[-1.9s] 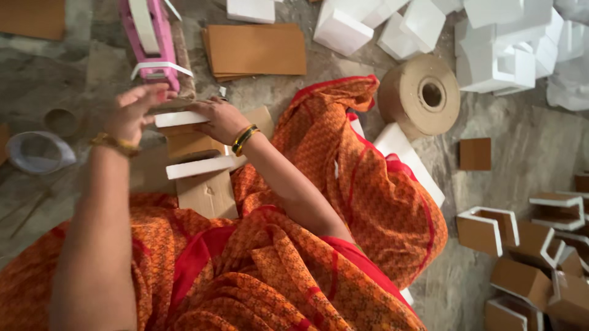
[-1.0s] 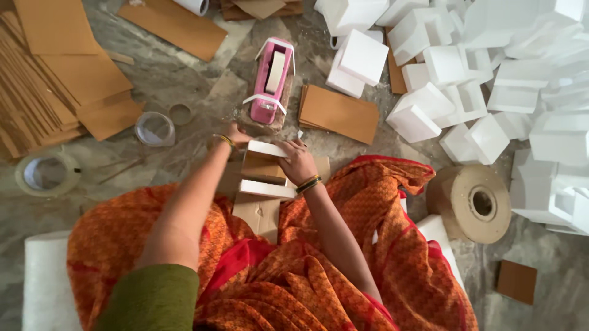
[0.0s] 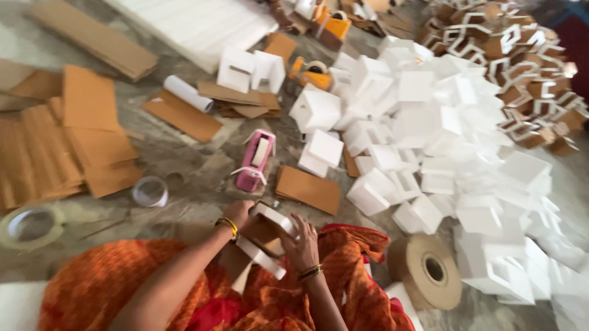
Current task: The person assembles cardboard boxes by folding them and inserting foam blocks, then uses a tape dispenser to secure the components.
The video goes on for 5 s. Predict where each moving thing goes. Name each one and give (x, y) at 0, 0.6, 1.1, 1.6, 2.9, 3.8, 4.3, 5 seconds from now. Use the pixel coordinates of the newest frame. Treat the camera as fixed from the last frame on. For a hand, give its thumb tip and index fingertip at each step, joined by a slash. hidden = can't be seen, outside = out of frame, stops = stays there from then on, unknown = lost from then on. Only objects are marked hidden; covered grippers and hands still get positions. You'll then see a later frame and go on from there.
U-shaped white foam block with brown cardboard covering: (264, 239) (279, 240) (297, 231) (289, 233) (248, 222) (245, 221) (227, 175) (231, 206)
flat tan cardboard work mat: (262, 253) (262, 253) (262, 253) (262, 253) (262, 253) (262, 253) (244, 228) (228, 210)
left hand: (259, 216)/(254, 209) (279, 227)/(288, 206) (273, 218)/(266, 168) (278, 215)/(281, 185) (244, 194)/(242, 186) (235, 206)/(241, 194) (223, 166)/(214, 155) (231, 192)/(234, 181)
right hand: (283, 230)/(292, 214) (295, 226)/(291, 207) (306, 236)/(306, 235) (305, 211)/(316, 193) (264, 206)/(268, 194) (255, 200)/(260, 182) (250, 260)/(251, 232) (261, 281)/(261, 274)

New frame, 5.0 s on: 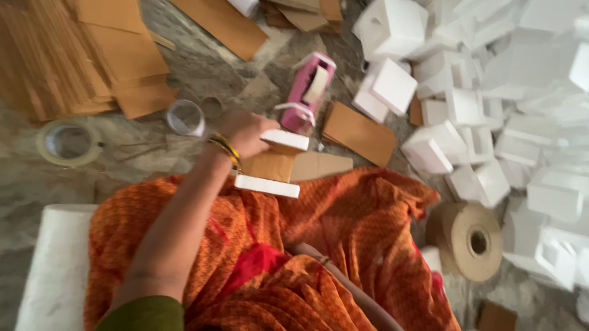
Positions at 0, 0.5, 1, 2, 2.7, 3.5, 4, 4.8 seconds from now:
U-shaped white foam block with brown cardboard covering: (272, 164) (350, 198) (314, 187) (234, 162) (266, 177) (268, 172) (270, 176) (269, 181)
left hand: (274, 147)/(279, 133) (356, 184)/(378, 170) (313, 138)/(321, 119) (211, 133)/(217, 120) (268, 152)/(274, 146) (271, 147)/(275, 145) (282, 168)/(276, 146) (270, 158)/(275, 157)
right hand: (291, 233)/(291, 225) (267, 154)/(264, 138) (215, 136)/(207, 119) (231, 139)/(223, 118) (278, 159)/(283, 145) (290, 173)/(291, 172) (285, 170)/(282, 172) (299, 143)/(295, 143)

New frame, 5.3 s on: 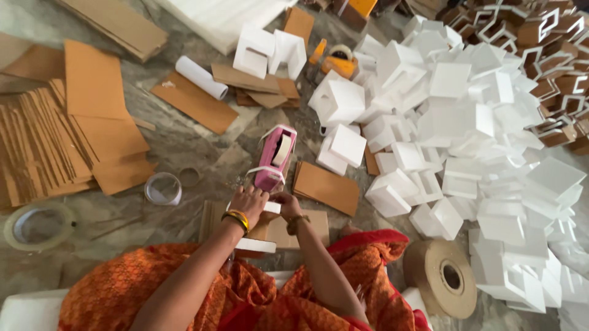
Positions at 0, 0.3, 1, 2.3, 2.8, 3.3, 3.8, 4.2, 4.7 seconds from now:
U-shaped white foam block with brown cardboard covering: (258, 226) (259, 223) (273, 225) (271, 228) stops
left hand: (260, 205)/(263, 198) (261, 209)/(262, 196) (267, 206)/(270, 199) (262, 218)/(253, 181) (249, 207)/(263, 192) (278, 184)/(277, 186) (277, 191)/(270, 192) (266, 204)/(264, 202) (252, 218)/(248, 217)
right hand: (271, 205)/(268, 193) (267, 211)/(268, 197) (283, 220)/(301, 187) (278, 216)/(282, 201) stops

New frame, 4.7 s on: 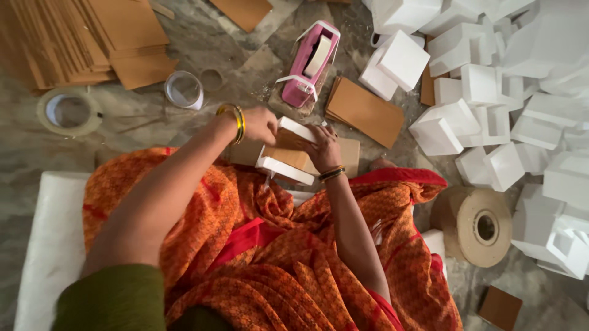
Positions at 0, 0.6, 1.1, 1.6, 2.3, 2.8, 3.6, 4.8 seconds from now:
U-shaped white foam block with brown cardboard covering: (289, 151) (293, 145) (291, 146) (291, 144) (292, 140) (295, 138) (306, 144) (280, 178)
left hand: (271, 137)/(268, 135) (273, 157)/(265, 163) (246, 141)/(254, 137) (264, 151)/(256, 160) (267, 157)/(274, 136) (262, 143)/(272, 140) (302, 163)/(302, 160) (278, 147)/(291, 142)
right hand: (298, 142)/(306, 126) (311, 139)/(325, 128) (308, 139)/(319, 126) (303, 136)/(317, 122) (285, 153)/(290, 139) (283, 154)/(284, 147) (280, 182)/(304, 159) (302, 174)/(311, 155)

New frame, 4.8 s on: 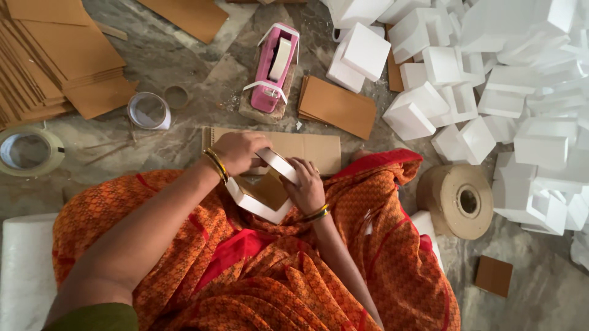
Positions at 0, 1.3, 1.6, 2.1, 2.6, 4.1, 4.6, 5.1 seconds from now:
U-shaped white foam block with brown cardboard covering: (262, 185) (244, 155) (246, 153) (252, 150) (248, 155) (275, 145) (271, 142) (275, 138)
left hand: (257, 154)/(269, 147) (256, 142)/(260, 123) (254, 132)/(258, 121) (266, 139)/(256, 115) (250, 126)/(256, 124) (278, 142)/(255, 99) (264, 140)/(257, 102) (261, 131)/(254, 95)
right hand: (284, 177)/(290, 158) (277, 93)/(277, 89) (271, 145)/(269, 147) (270, 158)/(263, 155) (272, 98)/(273, 106) (301, 139)/(300, 134) (287, 141)/(286, 113) (293, 110)/(294, 104)

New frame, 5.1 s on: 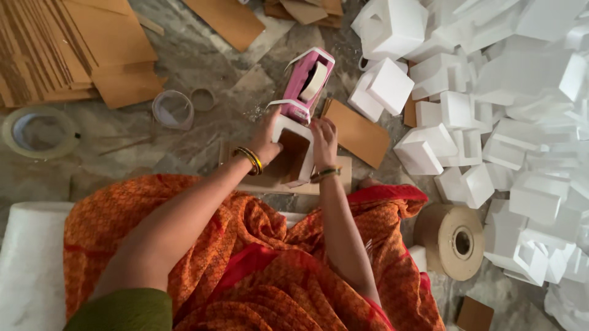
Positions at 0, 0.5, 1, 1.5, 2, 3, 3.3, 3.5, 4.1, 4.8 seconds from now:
U-shaped white foam block with brown cardboard covering: (290, 153) (291, 150) (291, 149) (290, 148) (289, 150) (275, 164) (273, 167) (275, 167) (273, 170) (272, 177)
left hand: (277, 144)/(277, 107) (277, 143)/(277, 103) (274, 145)/(276, 108) (275, 144)/(278, 108) (271, 146)/(277, 111) (295, 116)/(283, 122) (298, 119)/(287, 122) (298, 122)/(286, 124) (292, 132)/(281, 135) (300, 116)/(293, 120)
right hand: (312, 128)/(313, 122) (310, 100)/(308, 104) (290, 145)/(284, 148) (271, 139)/(267, 136) (297, 167)/(321, 152) (289, 181)/(315, 151) (285, 181)/(314, 150) (288, 181)/(319, 150) (286, 185)/(315, 159) (285, 190)/(315, 165)

